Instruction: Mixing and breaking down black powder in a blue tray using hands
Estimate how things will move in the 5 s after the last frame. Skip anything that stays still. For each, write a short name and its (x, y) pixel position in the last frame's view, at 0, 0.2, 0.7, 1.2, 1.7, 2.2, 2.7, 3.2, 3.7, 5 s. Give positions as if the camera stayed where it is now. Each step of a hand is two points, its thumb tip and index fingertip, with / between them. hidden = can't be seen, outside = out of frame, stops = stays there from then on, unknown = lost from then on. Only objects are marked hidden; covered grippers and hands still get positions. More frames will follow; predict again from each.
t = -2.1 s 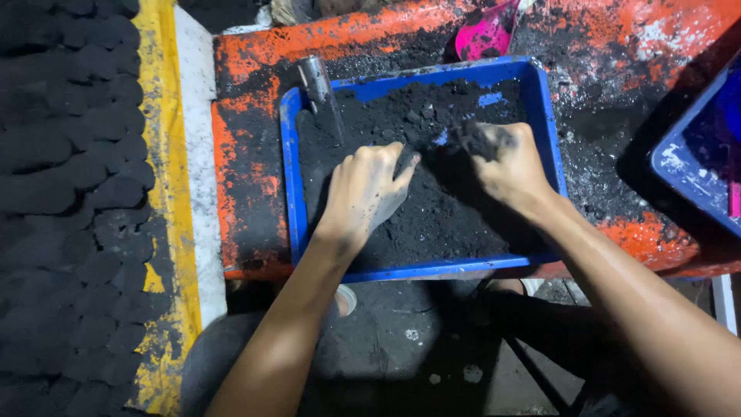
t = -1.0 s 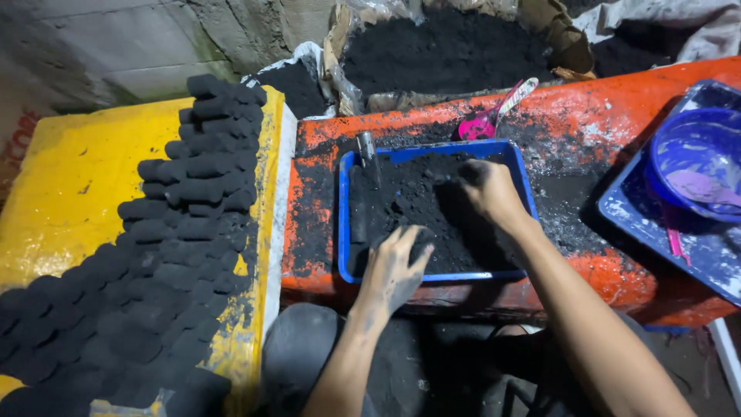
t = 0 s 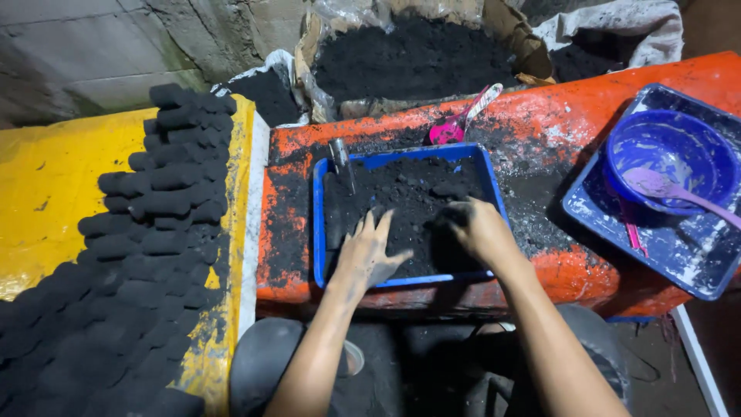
left hand: (410, 256)/(390, 212) (396, 248)/(393, 212) (400, 221)/(393, 222) (393, 213)/(396, 216) (411, 239)/(405, 207) (400, 220)/(396, 219) (413, 235)/(411, 204) (404, 211)/(394, 212) (401, 210)/(393, 201) (418, 209)/(410, 210)
right hand: (449, 225)/(445, 206) (449, 251)/(442, 208) (435, 218)/(436, 214) (441, 202)/(441, 199) (413, 207)/(404, 180) (430, 216)/(425, 195) (436, 226)/(425, 202) (433, 237)/(431, 189) (429, 221)/(424, 195) (440, 217)/(436, 198)

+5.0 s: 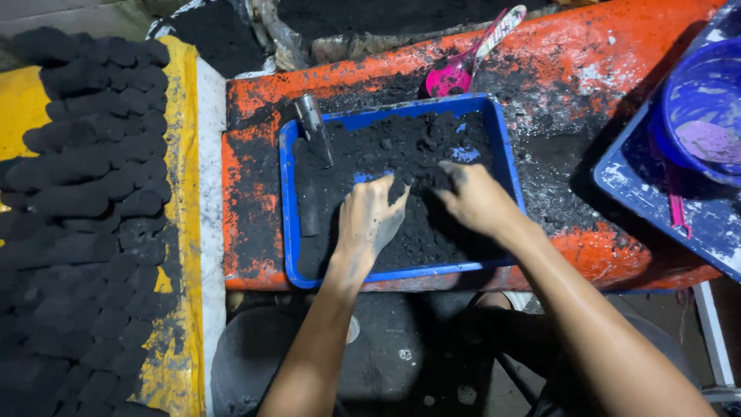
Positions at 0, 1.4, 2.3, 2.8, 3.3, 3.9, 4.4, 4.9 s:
black powder: (411, 190) (401, 186) (396, 188) (414, 181) (428, 183) (417, 192) stops
left hand: (407, 190)/(397, 190) (387, 184)/(382, 169) (385, 204)/(379, 188) (433, 256)/(437, 171) (410, 180)/(428, 167) (423, 212)/(403, 161) (417, 167)/(407, 157) (411, 157)/(405, 176)
right hand: (436, 196)/(432, 171) (417, 191)/(420, 149) (418, 194)/(409, 169) (449, 176)/(451, 133) (455, 156)/(455, 132) (442, 252)/(441, 158) (417, 209)/(419, 157) (427, 209)/(431, 202)

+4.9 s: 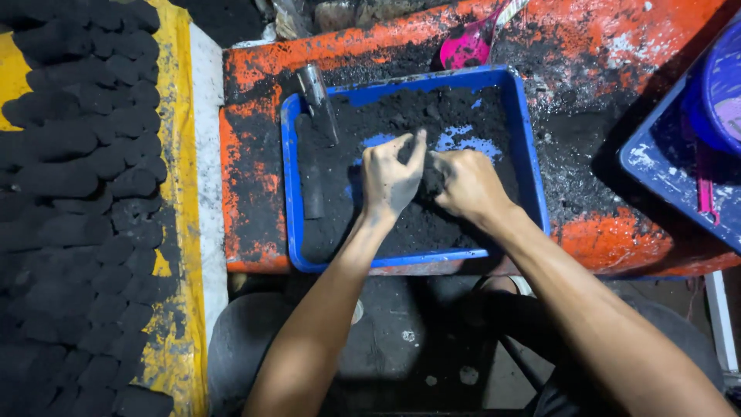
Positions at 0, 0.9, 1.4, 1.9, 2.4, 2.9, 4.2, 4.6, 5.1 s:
left hand: (426, 134)/(419, 155) (423, 166)/(411, 175) (420, 178)/(408, 161) (421, 207)/(399, 157) (433, 154)/(413, 136) (416, 153)/(413, 164) (403, 180)/(400, 167) (412, 198)/(410, 150) (410, 172)/(404, 150)
right hand: (439, 191)/(444, 184) (446, 171)/(449, 172) (447, 175)/(442, 142) (463, 185)/(452, 137) (427, 205)/(428, 143) (458, 185)/(461, 179) (470, 168)/(459, 154) (468, 184)/(455, 142) (443, 232)/(439, 224)

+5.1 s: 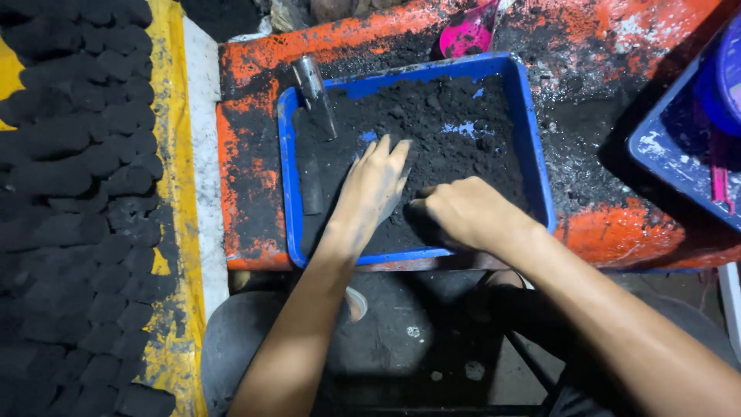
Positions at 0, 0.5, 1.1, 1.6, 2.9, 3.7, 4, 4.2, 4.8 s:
black powder: (421, 164) (424, 165) (417, 162) (419, 163) (411, 163) (420, 160) (431, 157) stops
left hand: (408, 165)/(402, 142) (416, 170)/(402, 168) (402, 206)/(402, 165) (406, 189)/(403, 183) (397, 153)/(378, 128) (400, 164)/(381, 138) (457, 243)/(435, 140) (459, 188)/(455, 150) (438, 173)/(430, 151)
right hand: (443, 226)/(439, 217) (475, 176)/(463, 135) (442, 167)/(428, 153) (467, 198)/(448, 165) (430, 143)/(442, 160) (433, 135)/(451, 158) (463, 125)/(464, 114) (464, 118)/(463, 108) (463, 146)/(456, 110)

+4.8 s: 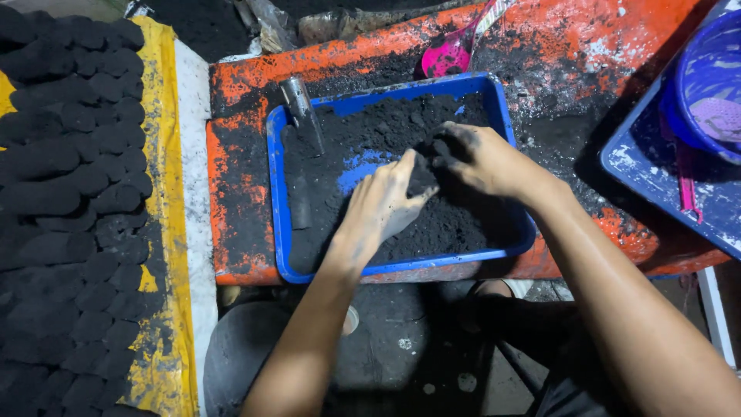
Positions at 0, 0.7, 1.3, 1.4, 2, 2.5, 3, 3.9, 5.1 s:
left hand: (421, 189)/(414, 169) (404, 192)/(396, 166) (401, 191)/(395, 170) (400, 193)/(392, 175) (436, 221)/(384, 165) (386, 153)/(379, 148) (377, 131)/(385, 149) (398, 203)/(391, 151) (395, 155)/(386, 180)
right hand: (445, 163)/(438, 129) (454, 173)/(446, 142) (446, 178)/(438, 143) (452, 170)/(443, 147) (436, 244)/(420, 142) (404, 190)/(406, 142) (418, 142)/(419, 128) (439, 193)/(432, 142) (427, 167)/(423, 162)

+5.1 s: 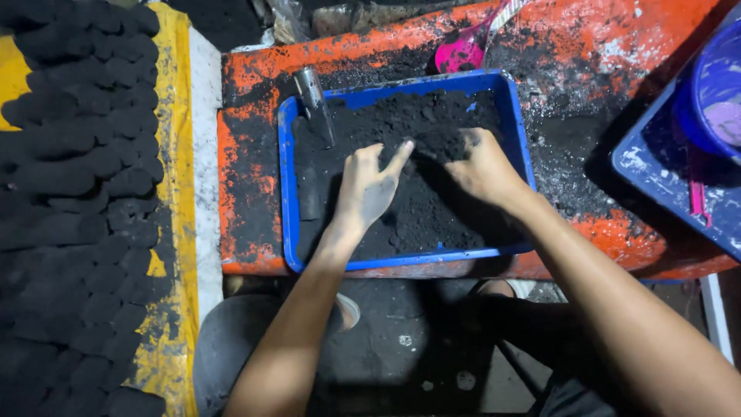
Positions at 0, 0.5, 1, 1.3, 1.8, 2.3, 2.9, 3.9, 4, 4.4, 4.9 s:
left hand: (407, 147)/(396, 172) (396, 158)/(393, 171) (394, 172)/(398, 161) (401, 173)/(394, 163) (417, 194)/(380, 149) (413, 145)/(380, 147) (406, 143)/(400, 182) (408, 168)/(397, 179) (410, 166)/(398, 160) (429, 168)/(398, 139) (403, 132)/(400, 132)
right hand: (437, 161)/(434, 155) (447, 166)/(438, 149) (458, 173)/(444, 144) (444, 162)/(444, 141) (460, 231)/(445, 140) (411, 183)/(411, 136) (432, 155)/(437, 163) (462, 165)/(458, 159) (446, 192)/(445, 136) (409, 205)/(414, 136) (423, 151)/(432, 120)

